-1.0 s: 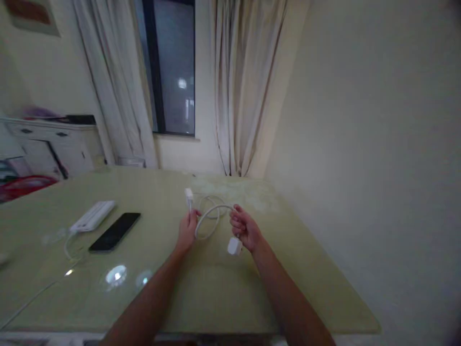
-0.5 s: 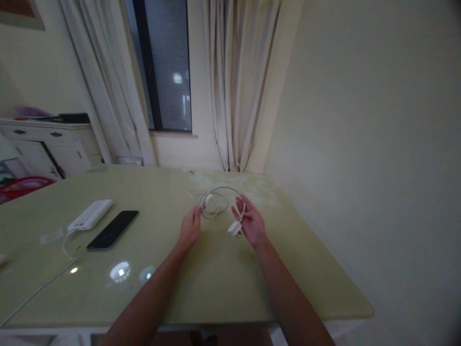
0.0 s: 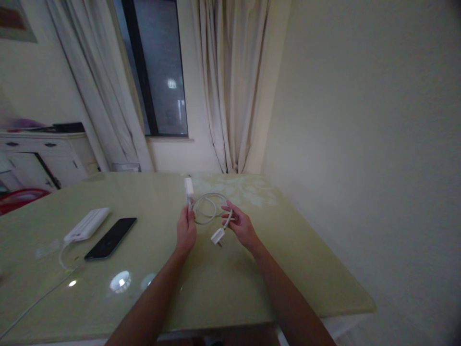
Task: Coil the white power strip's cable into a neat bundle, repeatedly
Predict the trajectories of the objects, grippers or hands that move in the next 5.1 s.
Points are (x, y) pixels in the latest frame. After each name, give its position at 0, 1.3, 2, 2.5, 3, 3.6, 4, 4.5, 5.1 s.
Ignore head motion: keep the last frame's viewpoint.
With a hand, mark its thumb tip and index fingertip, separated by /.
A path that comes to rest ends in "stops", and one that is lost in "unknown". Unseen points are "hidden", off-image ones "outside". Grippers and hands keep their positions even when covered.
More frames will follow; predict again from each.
white power strip with cable: (189, 187) (235, 210) (237, 210) (237, 209) (236, 210) (234, 210) (233, 209) (236, 209) (221, 202)
left hand: (191, 211)/(194, 205) (220, 230)/(221, 224) (217, 224)/(216, 225) (218, 224)/(216, 230) (221, 225)/(219, 222) (223, 229)/(222, 219) (214, 222)/(217, 223) (219, 223)/(219, 221) (202, 213)/(202, 213)
right hand: (224, 222)/(226, 202) (218, 227)/(218, 235) (215, 226)/(214, 227) (224, 218)/(219, 233) (225, 216)/(215, 227) (223, 219)/(214, 231) (222, 218)/(212, 228) (223, 218)/(211, 221) (219, 222)/(228, 204)

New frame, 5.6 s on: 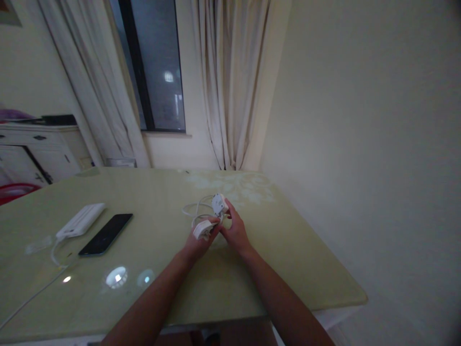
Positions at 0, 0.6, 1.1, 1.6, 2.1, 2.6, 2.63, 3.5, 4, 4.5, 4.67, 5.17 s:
white power strip with cable: (220, 205) (214, 216) (212, 223) (219, 222) (232, 220) (233, 217) (233, 217) (233, 229) (233, 230) stops
left hand: (220, 226)/(219, 222) (222, 230)/(222, 222) (198, 210)/(206, 210) (210, 215)/(217, 213) (187, 212)/(181, 216) (181, 205)/(176, 214) (178, 205)/(173, 215) (200, 221)/(200, 224) (202, 223)/(202, 225) (203, 219)/(200, 216) (202, 217)/(198, 213) (205, 221)/(204, 213)
right hand: (215, 223)/(226, 200) (218, 223)/(215, 213) (222, 213)/(221, 217) (212, 225)/(212, 213) (228, 224)/(224, 216) (227, 218)/(231, 222) (230, 216)/(234, 220) (229, 209)/(226, 218) stops

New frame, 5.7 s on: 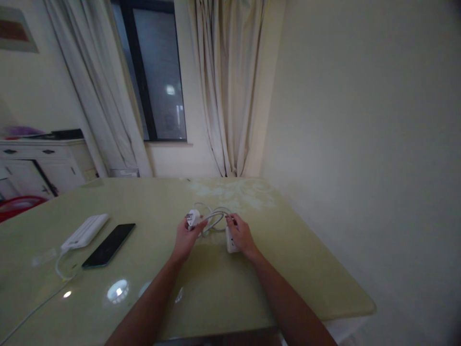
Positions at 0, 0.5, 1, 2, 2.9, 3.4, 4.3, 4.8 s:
white power strip with cable: (232, 239) (275, 222) (247, 228) (236, 233) (230, 237) (229, 236) (228, 232) (224, 229)
left hand: (207, 220)/(201, 221) (146, 214)/(146, 219) (186, 213)/(183, 213) (202, 221)/(201, 217) (202, 219)/(204, 222) (202, 218)/(205, 222) (192, 231)/(194, 214) (195, 228)/(200, 214)

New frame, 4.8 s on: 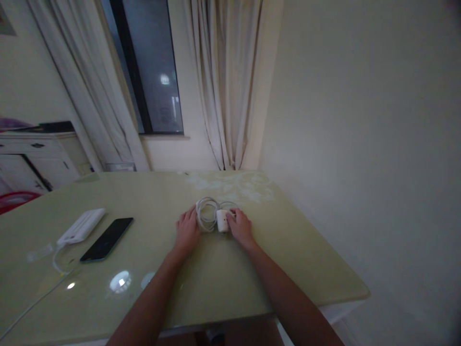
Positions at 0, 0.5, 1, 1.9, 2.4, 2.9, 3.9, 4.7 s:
white power strip with cable: (223, 221) (219, 217) (198, 213) (178, 208) (178, 208) (176, 207) (222, 229) (226, 232)
left hand: (194, 221)/(199, 207) (206, 225)/(205, 215) (188, 219)/(190, 216) (209, 233)/(221, 225) (207, 233)/(219, 226) (187, 219)/(189, 208) (211, 232)/(215, 228) (190, 223)/(186, 216)
right hand: (228, 214)/(230, 211) (226, 215)/(229, 210) (226, 216)/(228, 208) (212, 239)/(206, 234) (212, 232)/(208, 232) (219, 223)/(220, 231) (233, 207)/(236, 200) (238, 204)/(237, 207)

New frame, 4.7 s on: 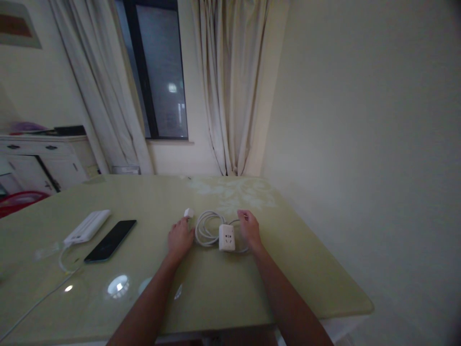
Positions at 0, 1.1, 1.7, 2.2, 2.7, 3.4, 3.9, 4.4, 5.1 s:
white power strip with cable: (227, 237) (232, 236) (229, 237) (218, 228) (220, 229) (196, 208) (189, 199) (178, 200) (87, 218)
left hand: (191, 227)/(188, 220) (199, 222)/(199, 215) (208, 222)/(209, 219) (213, 226)/(211, 223) (198, 216)/(188, 231) (174, 209)/(171, 226) (167, 209)/(167, 226) (160, 209)/(159, 223) (128, 184)/(121, 186)
right hand: (239, 210)/(238, 212) (224, 227)/(220, 220) (223, 230)/(215, 222) (218, 228)/(216, 225) (236, 213)/(234, 217) (230, 219)/(230, 217) (212, 243)/(209, 238) unknown

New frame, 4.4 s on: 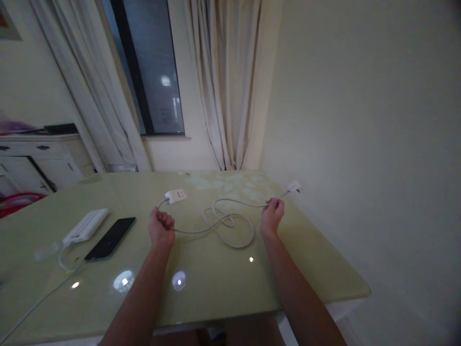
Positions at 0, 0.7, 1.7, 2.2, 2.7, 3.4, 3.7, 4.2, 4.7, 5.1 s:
white power strip with cable: (176, 196) (75, 219) (83, 171) (153, 182) (174, 202) (172, 203) (166, 201) stops
left hand: (158, 205)/(158, 219) (121, 181)/(115, 184) (99, 188)/(92, 183) (160, 202)/(154, 195) (164, 213)/(163, 208) (220, 224)/(221, 225) (205, 215)/(201, 222) (219, 225)/(221, 222) (194, 206)/(197, 204) (207, 212)/(206, 213)

